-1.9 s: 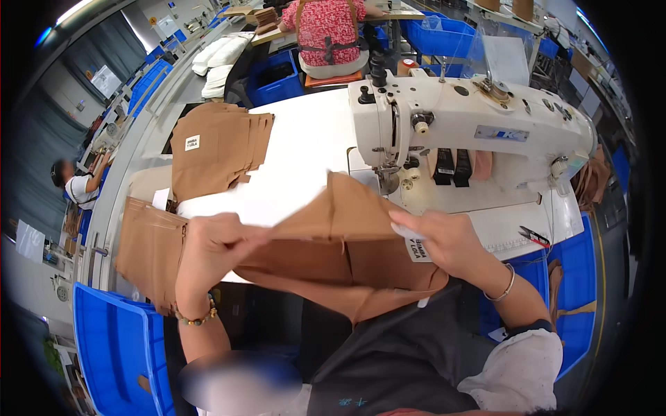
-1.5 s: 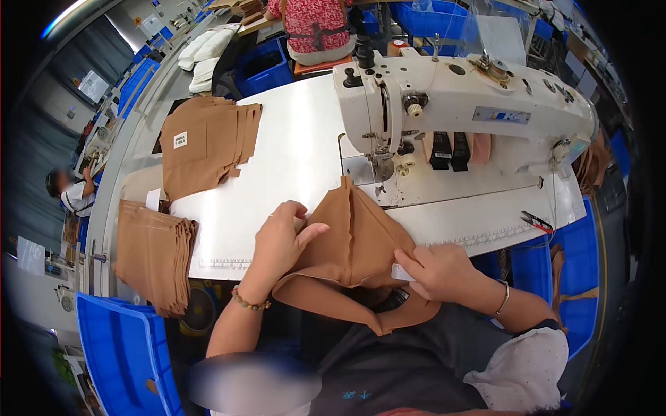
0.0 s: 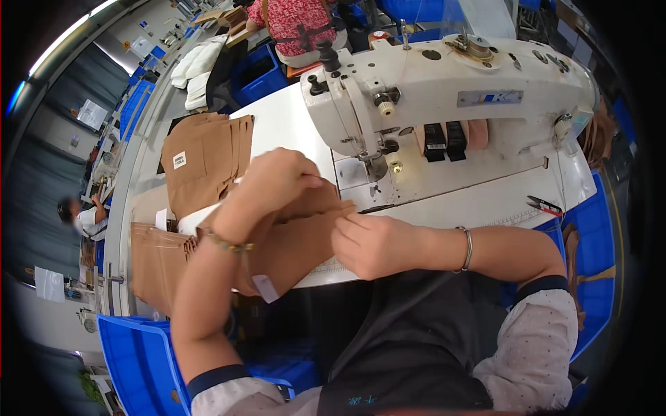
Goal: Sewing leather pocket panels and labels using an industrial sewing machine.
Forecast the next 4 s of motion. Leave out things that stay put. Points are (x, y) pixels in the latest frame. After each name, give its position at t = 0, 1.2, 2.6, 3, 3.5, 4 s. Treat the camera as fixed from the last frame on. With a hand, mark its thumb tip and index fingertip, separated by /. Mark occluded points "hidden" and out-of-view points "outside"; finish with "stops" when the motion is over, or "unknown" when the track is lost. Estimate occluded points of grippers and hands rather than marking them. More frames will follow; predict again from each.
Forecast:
brown sewn fabric pouch: (291, 239) (304, 205) (312, 204) (308, 208) (309, 207) (313, 206)
left hand: (310, 182)/(309, 178) (359, 168)/(355, 155) (391, 345)/(399, 323) (276, 314)/(254, 305) (325, 321)/(322, 315) (289, 305)/(283, 308)
right hand: (352, 256)/(352, 245) (383, 221)/(386, 217) (381, 216)/(387, 215) (383, 207)/(388, 208) stops

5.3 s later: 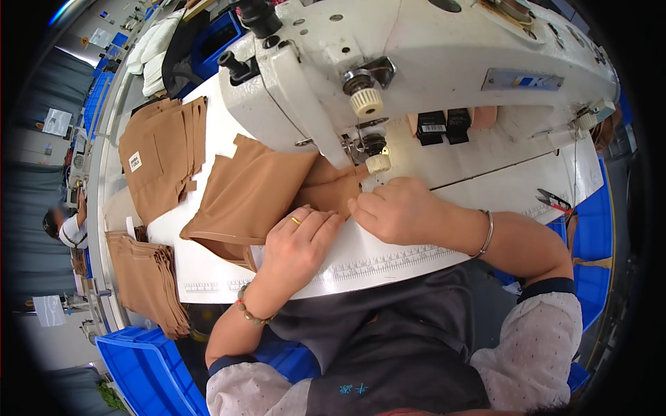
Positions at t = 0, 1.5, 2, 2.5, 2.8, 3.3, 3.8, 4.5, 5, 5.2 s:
brown sewn fabric pouch: (265, 196) (232, 174) (233, 169) (233, 168) (254, 164) (194, 180) (242, 202) (268, 260) (273, 262) (270, 269)
left hand: (329, 228)/(338, 217) (326, 163)/(320, 164) (324, 161)/(321, 160) (312, 164)/(308, 154) (203, 131)/(193, 133) (225, 229)/(215, 226) (281, 219)/(273, 218) (213, 239)/(222, 245) (258, 249)/(250, 243) (245, 248)/(247, 244)
right hand: (366, 211)/(359, 204) (372, 188)/(371, 187) (372, 185)/(369, 179) (373, 184)/(370, 180) (371, 183)/(368, 178) (371, 181)/(353, 166) (369, 185)/(355, 172) (319, 270)/(339, 255) (318, 262)/(331, 255) (320, 266)/(327, 258)

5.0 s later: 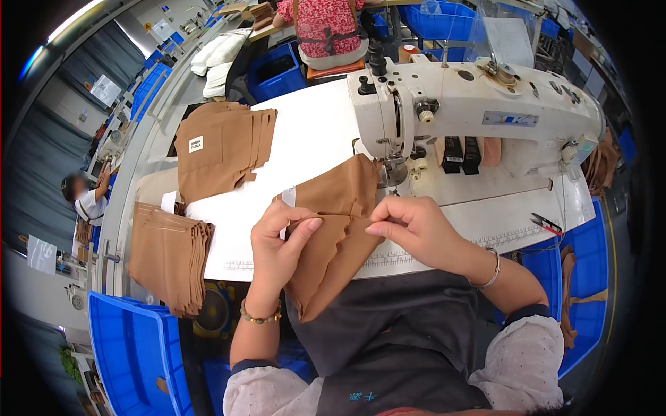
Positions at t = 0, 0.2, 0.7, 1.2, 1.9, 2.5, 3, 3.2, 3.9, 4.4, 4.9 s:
brown sewn fabric pouch: (331, 231) (330, 233) (310, 236) (304, 229) (332, 219) (335, 206) (303, 202) (312, 207) (309, 194) (304, 178) (303, 180)
left hand: (318, 222)/(312, 217) (313, 215)/(314, 214) (268, 218)/(271, 216) (348, 184)/(341, 183) (381, 179)/(374, 172) (380, 171)/(380, 155) (366, 188)/(364, 171) (376, 212)/(382, 189) (376, 196)/(381, 176) (374, 174)/(369, 168) (372, 175)/(368, 169)
right hand: (371, 230)/(378, 230) (372, 232)/(377, 229) (341, 269)/(324, 257) (366, 250)/(369, 243) (395, 237)/(397, 226) (399, 225)/(401, 218) (396, 225)/(397, 214) (395, 227)/(396, 217) (401, 218)/(398, 204) (398, 206)/(402, 204) (400, 207)/(396, 198)

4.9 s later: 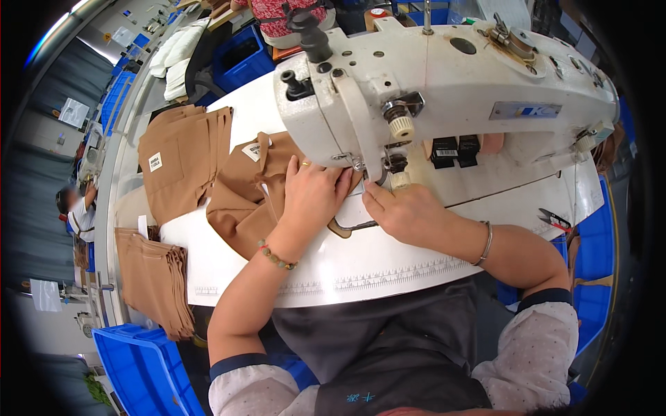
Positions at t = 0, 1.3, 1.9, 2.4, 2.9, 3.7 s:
brown sewn fabric pouch: (265, 192) (308, 325) (360, 331) (396, 303) (512, 334) (573, 283)
left hand: (346, 175)/(342, 167) (282, 282)/(288, 274) (223, 263)/(236, 272) (273, 256)/(264, 250) (264, 247)/(258, 240) (275, 257)/(270, 251)
right hand: (383, 210)/(377, 200) (417, 236)/(402, 239) (498, 222)/(489, 215) (451, 264)/(457, 242) (550, 328)/(551, 305) (580, 285)/(575, 273)

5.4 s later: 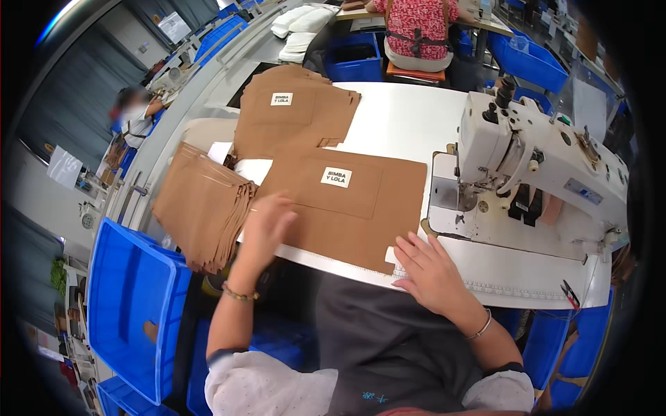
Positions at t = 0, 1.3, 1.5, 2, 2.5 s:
brown pocket panel with white label: (338, 206) (362, 217) (364, 229) (353, 240) (358, 238)
plain brown fabric panel: (196, 206) (369, 242) (373, 253) (380, 254) (391, 249)
left hand: (291, 218)/(286, 207) (399, 205)/(401, 199) (411, 233)/(410, 225) (436, 229)/(438, 212) (434, 231)/(425, 216)
right hand: (403, 284)/(403, 258) (406, 287)/(408, 274) (409, 306)/(413, 300) (407, 313)/(410, 308) (467, 243)/(463, 251)

